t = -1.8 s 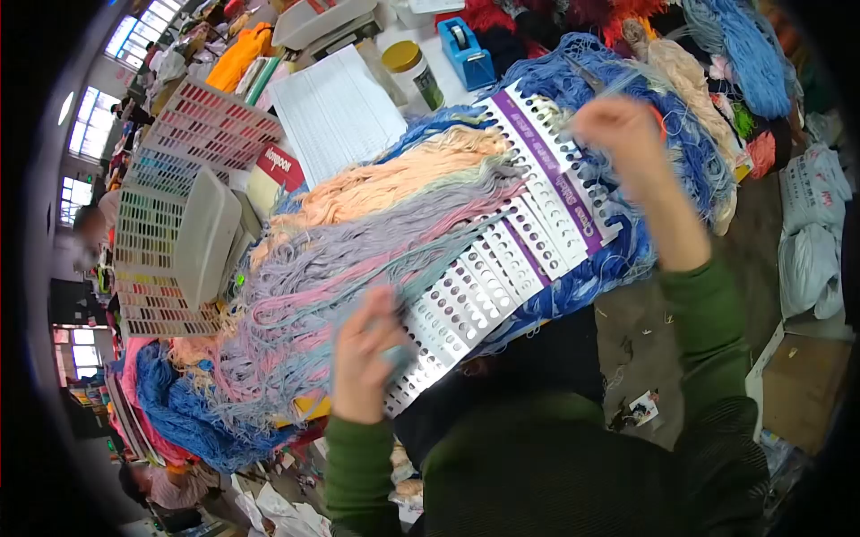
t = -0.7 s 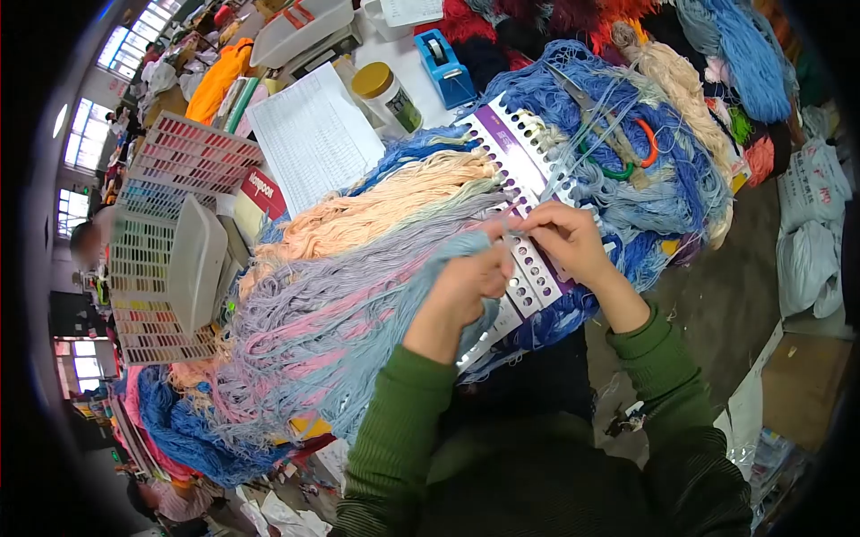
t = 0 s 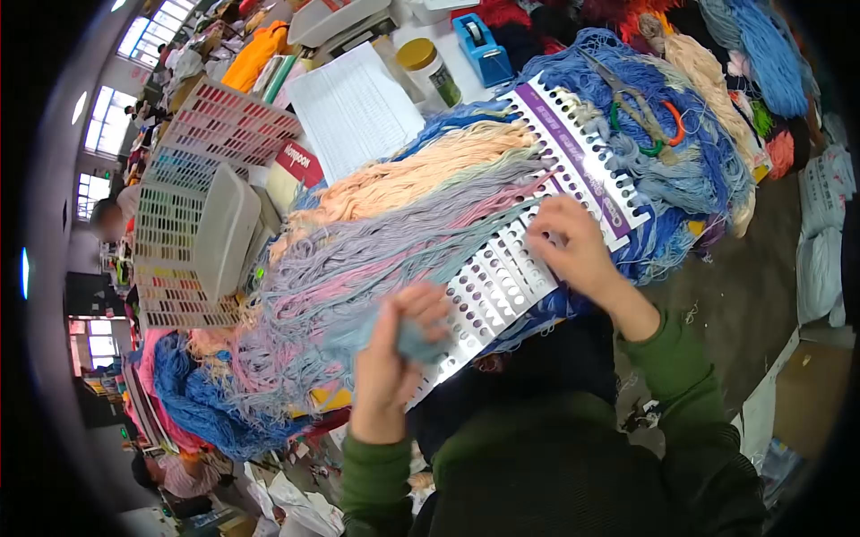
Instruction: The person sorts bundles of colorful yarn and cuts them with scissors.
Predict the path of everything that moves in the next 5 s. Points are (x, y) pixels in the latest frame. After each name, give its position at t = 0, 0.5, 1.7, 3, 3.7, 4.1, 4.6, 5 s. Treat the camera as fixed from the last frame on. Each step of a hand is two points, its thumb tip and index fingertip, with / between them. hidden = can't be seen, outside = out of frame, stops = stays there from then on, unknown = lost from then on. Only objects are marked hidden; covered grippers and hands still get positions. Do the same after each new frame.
light blue yarn bundle: (376, 336) (406, 332) (393, 347) (508, 209) (501, 223) (337, 368) (399, 462) (405, 457)
left hand: (381, 299)/(423, 286) (463, 303)/(485, 283) (311, 326)/(307, 338) (539, 192)/(543, 185) (577, 200)/(566, 191) (281, 399)/(272, 382) outside/(382, 522) (362, 520)/(360, 506)
right hand: (533, 244)/(536, 234) (494, 306)/(484, 312) (668, 184)/(664, 186) (589, 197)/(587, 185) (585, 203)/(583, 179) (576, 212)/(574, 182) (408, 505)/(398, 501) (375, 536)/(345, 516)

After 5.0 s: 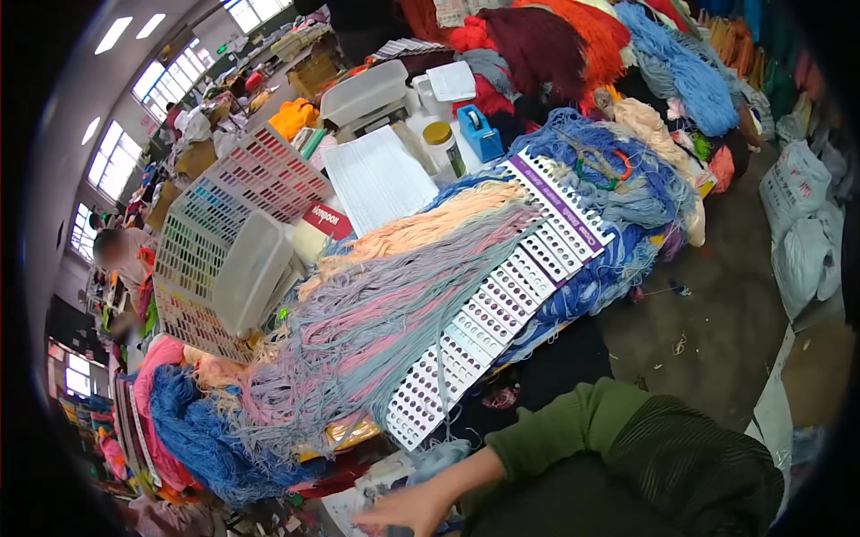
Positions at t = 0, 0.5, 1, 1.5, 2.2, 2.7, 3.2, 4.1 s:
light blue yarn bundle: (437, 467) (385, 501) (391, 532) outside (381, 464) (381, 440) (378, 443) (363, 453)
left hand: outside/(384, 535) (416, 513)/(421, 504) (355, 533)/(360, 516) outside (390, 527)/(391, 525) (394, 524)/(384, 530) (393, 527)/(388, 527) (381, 492)/(375, 486)
right hand: outside/(376, 530) (431, 521)/(422, 518) (428, 515)/(420, 516) (427, 496)/(404, 488) (384, 454)/(374, 449) (364, 425)/(370, 421) (363, 428)/(368, 425) (357, 447)/(358, 441)

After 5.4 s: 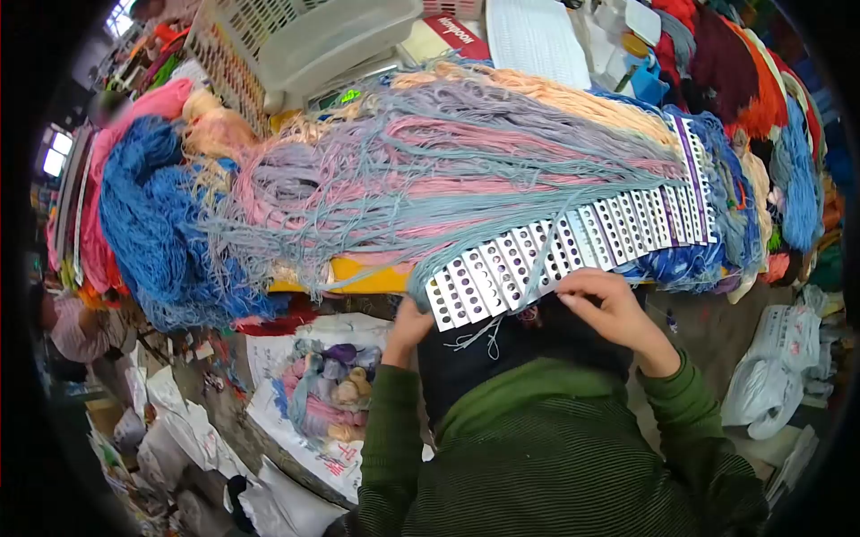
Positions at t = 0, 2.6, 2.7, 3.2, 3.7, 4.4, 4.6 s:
pale peach yarn skein: (755, 188) (816, 256) (840, 264) (839, 236) (713, 92) (702, 527) hidden
left hand: (443, 308)/(437, 286) (343, 240)/(349, 229) (405, 203)/(400, 186) unknown

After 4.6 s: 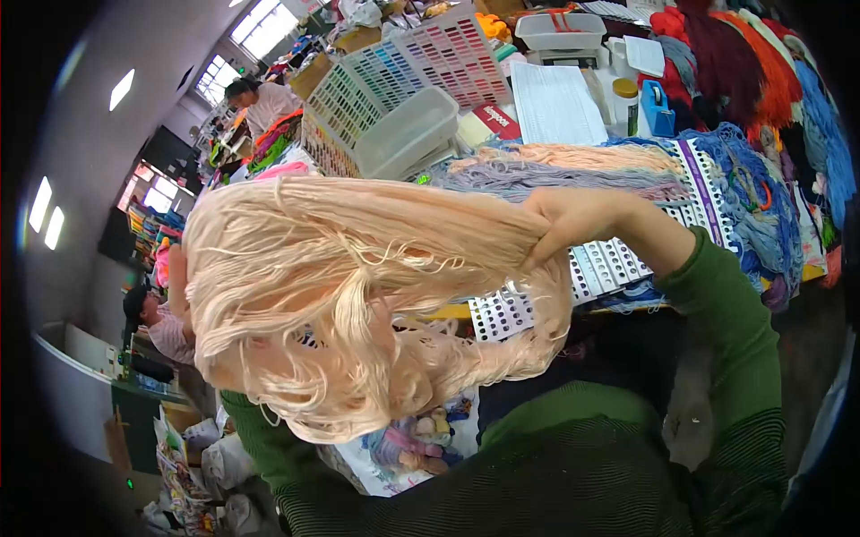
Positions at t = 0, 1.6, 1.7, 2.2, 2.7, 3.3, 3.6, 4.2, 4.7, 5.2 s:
pale peach yarn skein: (363, 289) (430, 288) (423, 300) (393, 321) (338, 316) (383, 355) (359, 367) (413, 393) (459, 359) (488, 363)
left hand: (188, 267)/(229, 228) (322, 348)/(325, 333) (330, 324)/(333, 310) (293, 381)/(293, 362) (376, 365)/(356, 351) (315, 416)/(309, 395) (279, 454)/(279, 411) (369, 377)/(401, 360) (431, 327)/(475, 318) (442, 345)/(498, 326)
right hand: (542, 261)/(521, 247) (510, 189)/(492, 152) (487, 224)/(471, 186) (486, 195)/(475, 167) (404, 296)/(373, 268) (476, 210)/(464, 184) (456, 267)/(445, 239) (432, 350)/(430, 358) (482, 384)/(461, 384) (516, 419)/(516, 415)

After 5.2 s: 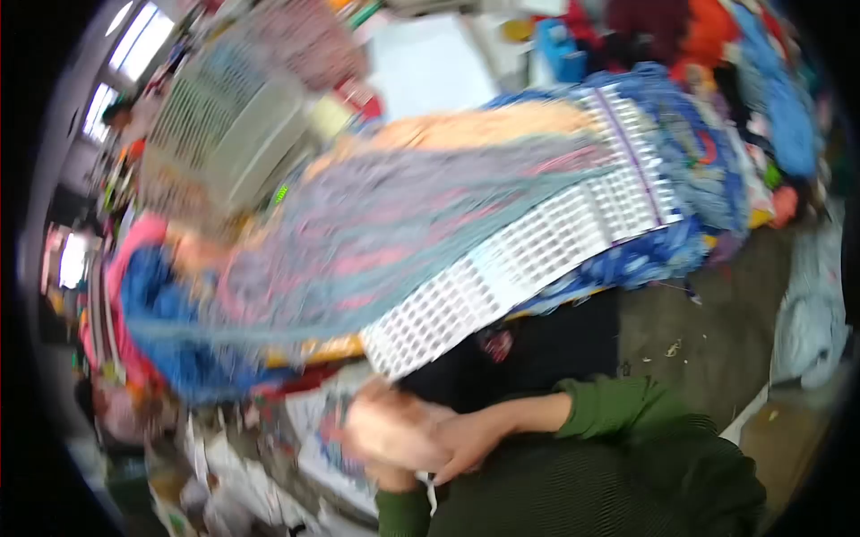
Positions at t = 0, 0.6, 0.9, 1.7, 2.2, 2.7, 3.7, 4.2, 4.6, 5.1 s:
pale peach yarn skein: (396, 430) (348, 421) (383, 417) (250, 438) (259, 435) (325, 435) (343, 412) (358, 414) (329, 407) (311, 429)
scissors with green and orange handles: (692, 145) (676, 117) (727, 124) (628, 382) (368, 482) (373, 450) (404, 443) (401, 444) (405, 435) (354, 445)
left hand: (339, 422)/(395, 383) (343, 365)/(380, 343) (351, 356)/(384, 336) (212, 446)/(177, 397) (252, 420)/(196, 399) (301, 436)/(327, 396) (315, 404)/(341, 383) (336, 407)/(354, 388) (281, 411)/(291, 386) (290, 432)/(277, 400)
right hand: (447, 484)/(447, 470) (673, 135)/(680, 111) (722, 138)/(728, 97) (635, 350)/(625, 301) (377, 486)/(373, 488) (382, 464)/(377, 444) (393, 445)/(411, 453) (390, 442)/(403, 455) (399, 442)/(407, 457) (354, 441)/(350, 464)

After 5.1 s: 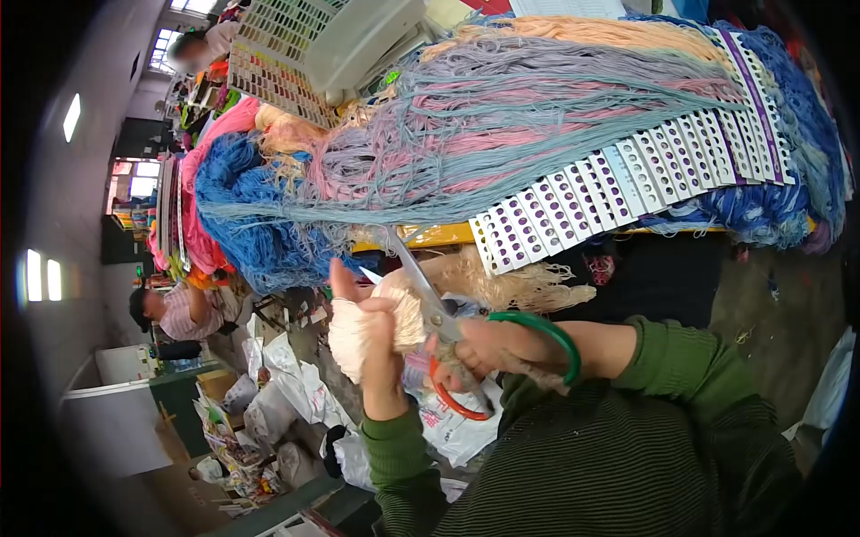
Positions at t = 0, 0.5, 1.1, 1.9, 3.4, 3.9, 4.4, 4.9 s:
pale peach yarn skein: (403, 311) (464, 309) (529, 317) (533, 302) (499, 336) (450, 364) (431, 344) hidden
scissors with green and orange handles: (457, 333) (510, 325) (609, 275) (525, 313) (559, 317) (840, 288) (676, 360) (509, 362)
left hand: (378, 312)/(369, 273) (440, 292)/(468, 260) (615, 348)/(612, 325) (657, 335)/(668, 337) (503, 318)/(561, 295) (305, 374)/(298, 344) (320, 362)/(349, 288) unknown
right hand: (458, 329)/(439, 361) (490, 333)/(491, 330) (615, 314)/(594, 278) (503, 331)/(543, 324) (577, 398)/(551, 348) (812, 299)/(817, 236) (645, 383)/(637, 309) (515, 409)/(516, 363)

